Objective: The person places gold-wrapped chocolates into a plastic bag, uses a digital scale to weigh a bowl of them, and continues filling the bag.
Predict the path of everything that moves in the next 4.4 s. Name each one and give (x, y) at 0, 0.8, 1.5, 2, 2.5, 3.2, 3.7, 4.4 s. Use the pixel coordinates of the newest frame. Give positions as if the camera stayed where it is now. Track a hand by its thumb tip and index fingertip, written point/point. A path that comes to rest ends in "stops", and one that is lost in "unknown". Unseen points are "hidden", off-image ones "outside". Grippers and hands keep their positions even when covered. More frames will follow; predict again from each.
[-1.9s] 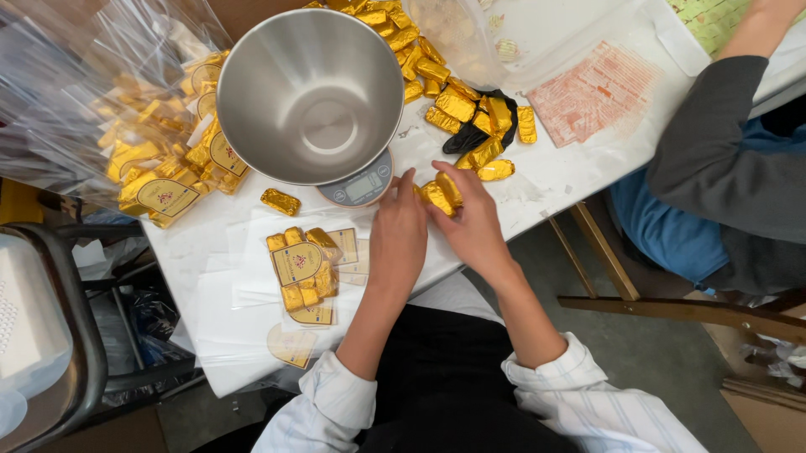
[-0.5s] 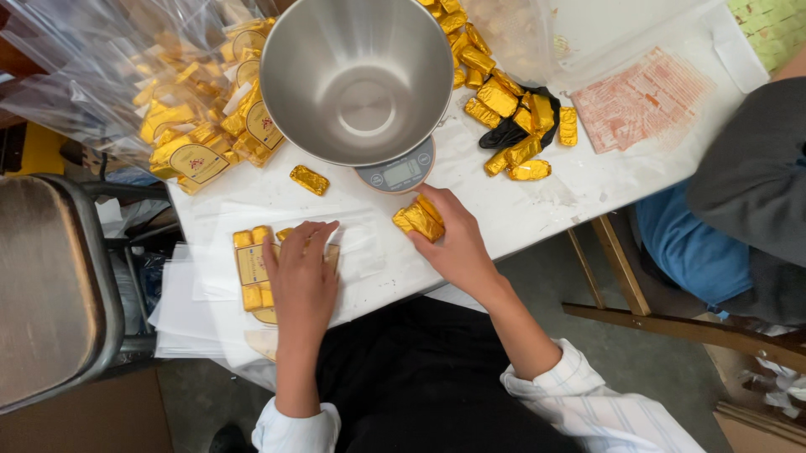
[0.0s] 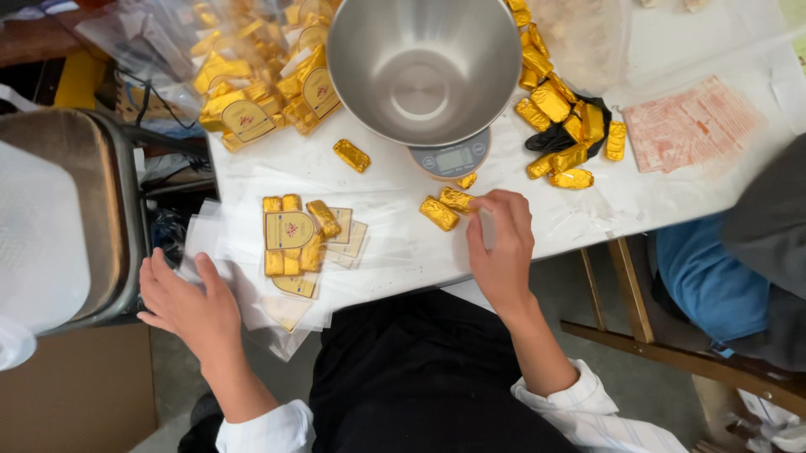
gold-wrapped chocolate: (351, 156) (354, 153) (340, 170) stops
left hand: (195, 260)/(158, 252) (258, 260)/(214, 239) (289, 243)/(254, 216) (276, 234)/(266, 213) (291, 235)/(288, 209) (318, 244)/(290, 210) (331, 250)/(291, 210) (326, 243)/(326, 223)
right hand: (477, 213)/(473, 203) (369, 178)/(349, 162) (432, 212)/(418, 185) (394, 234)/(414, 243) (369, 272)/(338, 260) (372, 273)/(339, 256) (361, 275)/(355, 263) (400, 260)/(373, 262)

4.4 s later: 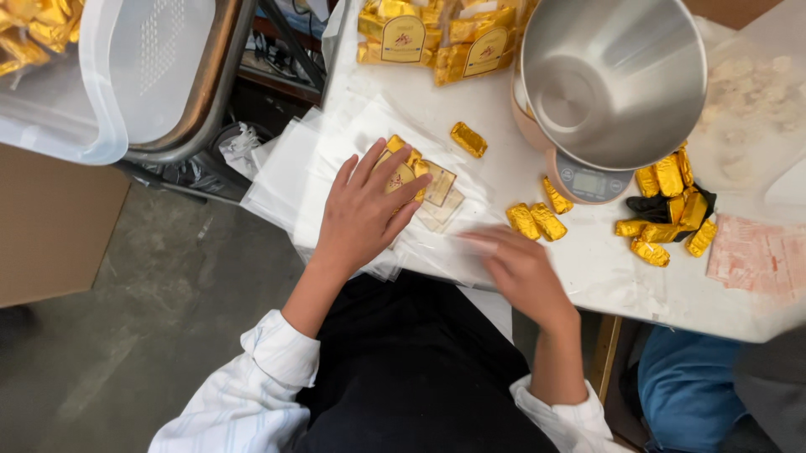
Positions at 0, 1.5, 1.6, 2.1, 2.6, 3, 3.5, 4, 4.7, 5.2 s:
gold-wrapped chocolate: (524, 221) (518, 236) (515, 244) (428, 228) (419, 217) (410, 215) (410, 214) (418, 221) (479, 243) (447, 213)
left hand: (420, 200)/(427, 181) (414, 195)/(422, 173) (415, 194)/(422, 172) (381, 176)/(399, 145) (361, 171)/(382, 138) (363, 172)/(382, 140) (380, 180)/(387, 140) (367, 171)/(374, 135) (356, 170)/(364, 129) (375, 187)/(366, 137)
right hand: (482, 251)/(459, 241) (532, 245)/(531, 235) (532, 250)/(529, 242) (452, 242)/(437, 219) (443, 211)/(428, 191) (439, 230)/(426, 210) (438, 225)/(423, 207) (442, 237)/(427, 196) (489, 261)/(492, 241) (487, 240)/(479, 220)

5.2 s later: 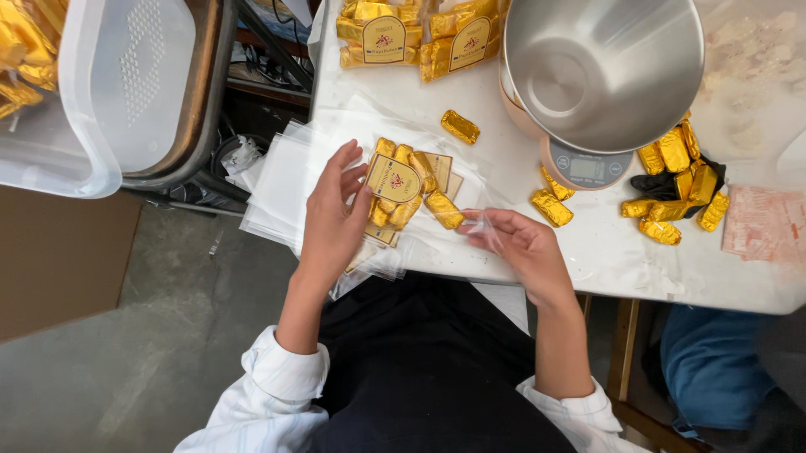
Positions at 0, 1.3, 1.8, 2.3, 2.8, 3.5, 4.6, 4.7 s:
clear labeled plastic bag of gold chocolates: (399, 185) (412, 200) (399, 184) (391, 188) (492, 188) (565, 66) (552, 110) (552, 110)
gold-wrapped chocolate: (443, 210) (425, 230) hidden hidden hidden hidden hidden hidden
left hand: (366, 193)/(352, 143) (418, 264)/(403, 181) (420, 221)/(429, 197) (341, 193)/(347, 132) (547, 287)/(448, 134) (553, 47)/(559, 42) (412, 170)/(425, 172) (410, 171)/(425, 173)
right hand: (484, 235)/(476, 215) (483, 253)/(455, 231) (484, 298)/(478, 209) (426, 267)/(443, 200) (481, 223)/(502, 185) (599, 80)/(610, 49) (602, 214)/(576, 223) (610, 218)/(584, 224)

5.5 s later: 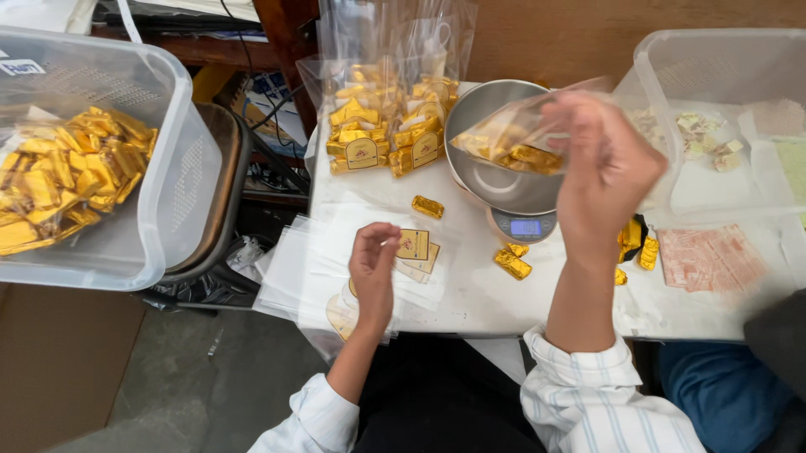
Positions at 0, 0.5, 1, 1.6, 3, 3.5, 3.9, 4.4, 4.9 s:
clear labeled plastic bag of gold chocolates: (514, 142) (384, 267) (365, 281) (385, 292) (427, 262) (508, 153) (491, 178) stops
gold-wrapped chocolate: hidden (414, 265) (397, 284) (419, 310) hidden (433, 262) stops
left hand: (395, 239)/(390, 231) (382, 277)/(376, 242) (365, 275)/(367, 254) (387, 297)/(397, 266) (410, 259)/(432, 235) (417, 237)/(419, 217) (404, 257)/(401, 240) (395, 262)/(396, 243) (394, 261)/(396, 243)
right hand: (588, 109)/(555, 100) (462, 214)/(466, 178) (486, 251)/(469, 231) (467, 297)/(437, 288) (451, 290)/(463, 243) (510, 159)/(524, 172) (500, 232)/(518, 188) (478, 274)/(463, 295) (479, 269)/(464, 287)

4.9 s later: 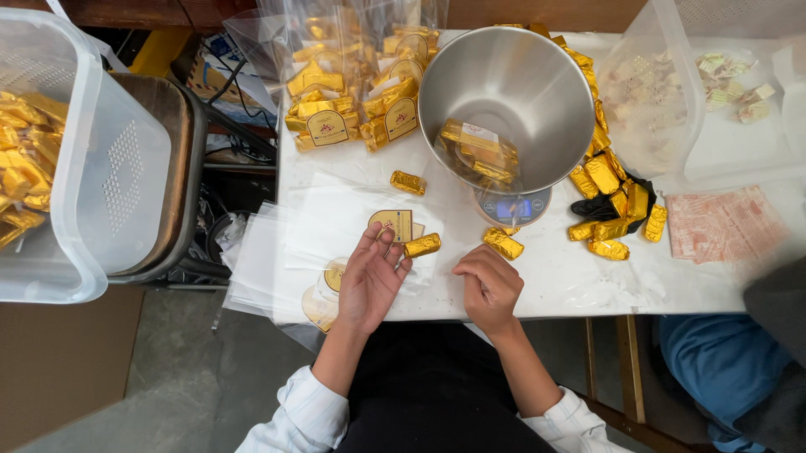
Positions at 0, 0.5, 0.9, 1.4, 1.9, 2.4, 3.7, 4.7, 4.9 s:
clear labeled plastic bag of gold chocolates: (479, 154) (479, 154) (487, 151) (349, 258) (340, 251) (366, 266) (358, 273) (383, 298) (386, 296)
gold-wrapped chocolate: (408, 182) (408, 182) (408, 182) (408, 182) (430, 211) (532, 224) stops
left hand: (376, 247)/(379, 226) (378, 245)/(379, 226) (388, 254)/(386, 231) (318, 249)/(337, 237) (278, 231)/(302, 219) (305, 237)/(358, 236) (355, 271)/(354, 227) (384, 286)/(398, 258) (389, 282)/(401, 257)
right hand: (468, 255)/(451, 275) (496, 206)/(526, 177) (564, 116)/(520, 113) (386, 230)/(386, 172) (423, 236)/(415, 213) (411, 264)/(417, 221) (478, 236)/(455, 239) (453, 329)/(417, 312) (456, 329)/(422, 320)

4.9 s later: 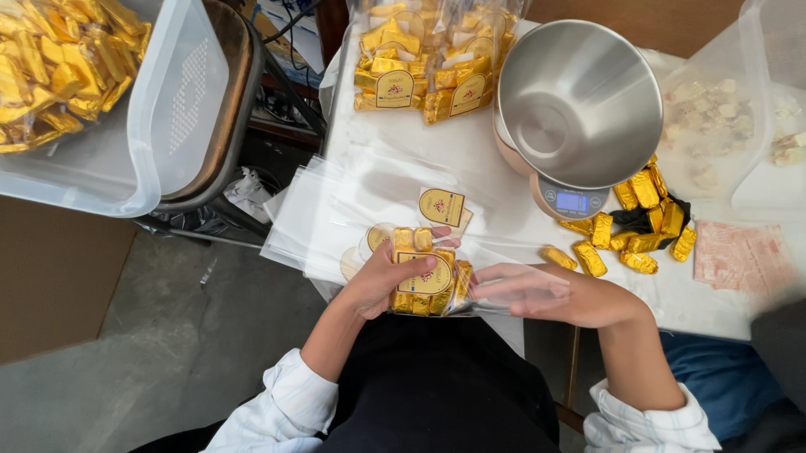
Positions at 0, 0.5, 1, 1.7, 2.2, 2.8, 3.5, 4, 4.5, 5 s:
clear labeled plastic bag of gold chocolates: (428, 272) (427, 272) (438, 280) (447, 288) (450, 292) (450, 292) (389, 235) (400, 220) (396, 99) (394, 96)
left hand: (441, 257)/(448, 237) (447, 259)/(442, 242) (451, 267)/(456, 242) (455, 273)/(464, 252) (457, 279)/(462, 259) (460, 283)/(469, 260) (370, 216)/(380, 194) (393, 219)/(394, 194) (380, 98)/(372, 71) (373, 116)/(346, 72)
right hand: (509, 312)/(469, 300) (506, 290)/(469, 279) (513, 302)/(476, 279) (530, 303)/(489, 265) (535, 292)/(502, 257) (545, 319)/(504, 297) (607, 247)/(609, 200) (412, 240)/(426, 180) (404, 103)/(430, 71) (416, 136)/(464, 70)

